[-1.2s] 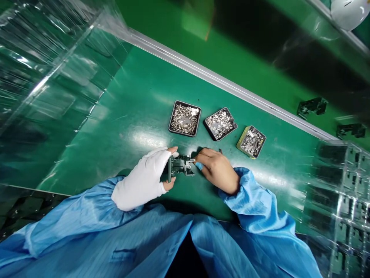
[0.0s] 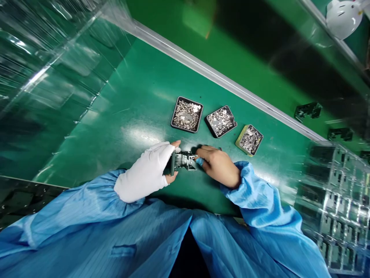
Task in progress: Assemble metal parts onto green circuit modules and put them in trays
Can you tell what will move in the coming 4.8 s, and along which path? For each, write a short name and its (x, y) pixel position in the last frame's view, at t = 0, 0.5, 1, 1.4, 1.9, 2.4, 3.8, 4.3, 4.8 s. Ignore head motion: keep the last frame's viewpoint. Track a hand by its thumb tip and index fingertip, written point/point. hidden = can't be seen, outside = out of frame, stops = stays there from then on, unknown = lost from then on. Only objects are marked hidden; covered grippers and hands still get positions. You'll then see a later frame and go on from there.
green circuit module: (183, 161) (183, 161) (182, 158) (186, 160) (187, 166) (191, 168) (191, 168) (193, 169) (195, 170)
thin L-shaped metal tool: (195, 157) (195, 155) (195, 153) (194, 147) (194, 138) stops
left hand: (173, 168)/(180, 144) (173, 167)/(181, 144) (173, 167)/(178, 147) (180, 178)/(178, 145) (183, 170)/(191, 154) (183, 167)/(189, 145) (179, 160)/(182, 142) unknown
right hand: (204, 161)/(196, 162) (202, 160)/(195, 160) (199, 163)/(192, 161) (198, 166)/(198, 165) (254, 144)/(247, 141) (254, 141)/(249, 139) (253, 143)/(247, 142) unknown

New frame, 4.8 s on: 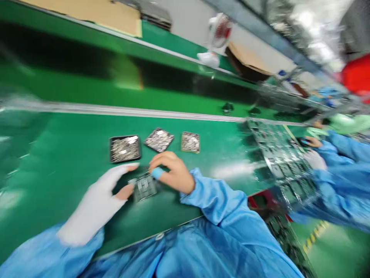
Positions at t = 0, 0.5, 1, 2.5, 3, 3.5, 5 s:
green circuit module: (145, 187) (136, 188) (135, 189) (196, 102) stops
green circuit module: hidden hidden hidden outside outside hidden (137, 194)
left hand: (131, 183)/(136, 166) (139, 184)/(145, 173) (141, 176)/(143, 170) (131, 174)/(137, 174) unknown
right hand: (148, 173)/(147, 175) (146, 177)/(143, 180) (144, 177)/(142, 172) (185, 112)/(181, 110) (149, 195)/(137, 202) (146, 193)/(131, 202) (139, 189)/(126, 172)

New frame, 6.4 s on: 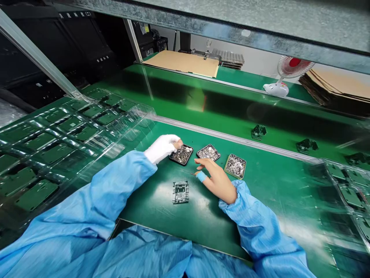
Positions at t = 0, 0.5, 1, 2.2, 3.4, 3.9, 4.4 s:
left hand: (183, 145)/(181, 149) (187, 168)/(183, 174) (184, 174)/(181, 176) (180, 199)/(180, 183) (181, 185)/(184, 178) (182, 189)/(184, 179) (180, 185)/(182, 181)
right hand: (197, 172)/(193, 161) (189, 175)/(182, 173) (187, 176)/(184, 180) (186, 188)/(185, 190) (188, 185)/(186, 187) (191, 187)/(184, 183) (191, 181)/(185, 180)

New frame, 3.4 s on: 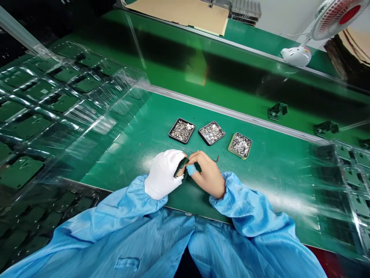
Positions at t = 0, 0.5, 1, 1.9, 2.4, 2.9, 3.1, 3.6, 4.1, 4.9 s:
green circuit module: (182, 168) (181, 166) (183, 171) (183, 173) (183, 173) (183, 168) (181, 171) (181, 170) (181, 174) (184, 175)
left hand: (183, 164)/(186, 157) (184, 168)/(185, 158) (181, 163)/(184, 159) (187, 160)/(184, 167) (187, 163)/(181, 169) (180, 173)/(179, 179) (182, 180)/(182, 159) (184, 174)/(185, 160) (181, 169)/(181, 167) (179, 167)/(181, 171)
right hand: (190, 164)/(189, 166) (193, 165)/(186, 162) (193, 160)/(187, 159) (193, 161)/(185, 161) (188, 163)/(185, 166) (190, 176)/(187, 178) (192, 169)/(191, 172) (193, 166)/(189, 168) (192, 169)/(185, 168) (193, 172)/(187, 170)

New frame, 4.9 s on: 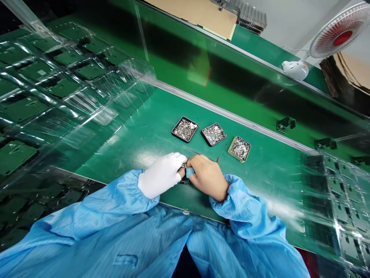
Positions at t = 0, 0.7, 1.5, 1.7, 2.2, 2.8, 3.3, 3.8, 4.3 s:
green circuit module: (184, 174) (186, 174) (181, 165) (183, 165) (184, 166) stops
thin L-shaped metal tool: (206, 158) (206, 158) (204, 154) (197, 161) (196, 165) (212, 158) stops
left hand: (180, 165)/(182, 169) (184, 165)/(184, 167) (178, 171)/(180, 154) (179, 172)/(179, 156) (180, 174)/(179, 156) (182, 176)/(179, 156) (184, 175)/(184, 157) (181, 176)/(183, 154) (180, 177)/(182, 152)
right hand: (194, 171)/(188, 169) (195, 169)/(189, 168) (207, 159)/(201, 159) (202, 166)/(195, 165) (201, 170)/(193, 169) (197, 163)/(197, 164) (238, 149)/(233, 148) (250, 149)/(243, 147) (250, 149)/(245, 147)

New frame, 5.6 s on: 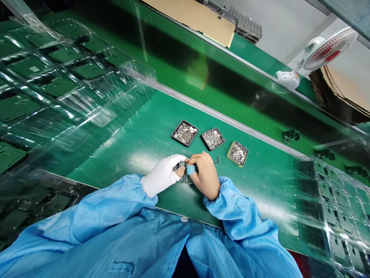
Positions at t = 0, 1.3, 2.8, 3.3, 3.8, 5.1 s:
green circuit module: (186, 173) (187, 174) (240, 111) stops
green circuit module: hidden hidden outside (11, 152) outside (181, 172)
left hand: (185, 166)/(189, 163) (183, 164)/(186, 157) outside/(3, 139) (29, 157)/(11, 147) outside (182, 127)/(181, 131)
right hand: (190, 166)/(187, 166) (192, 164)/(193, 161) unknown

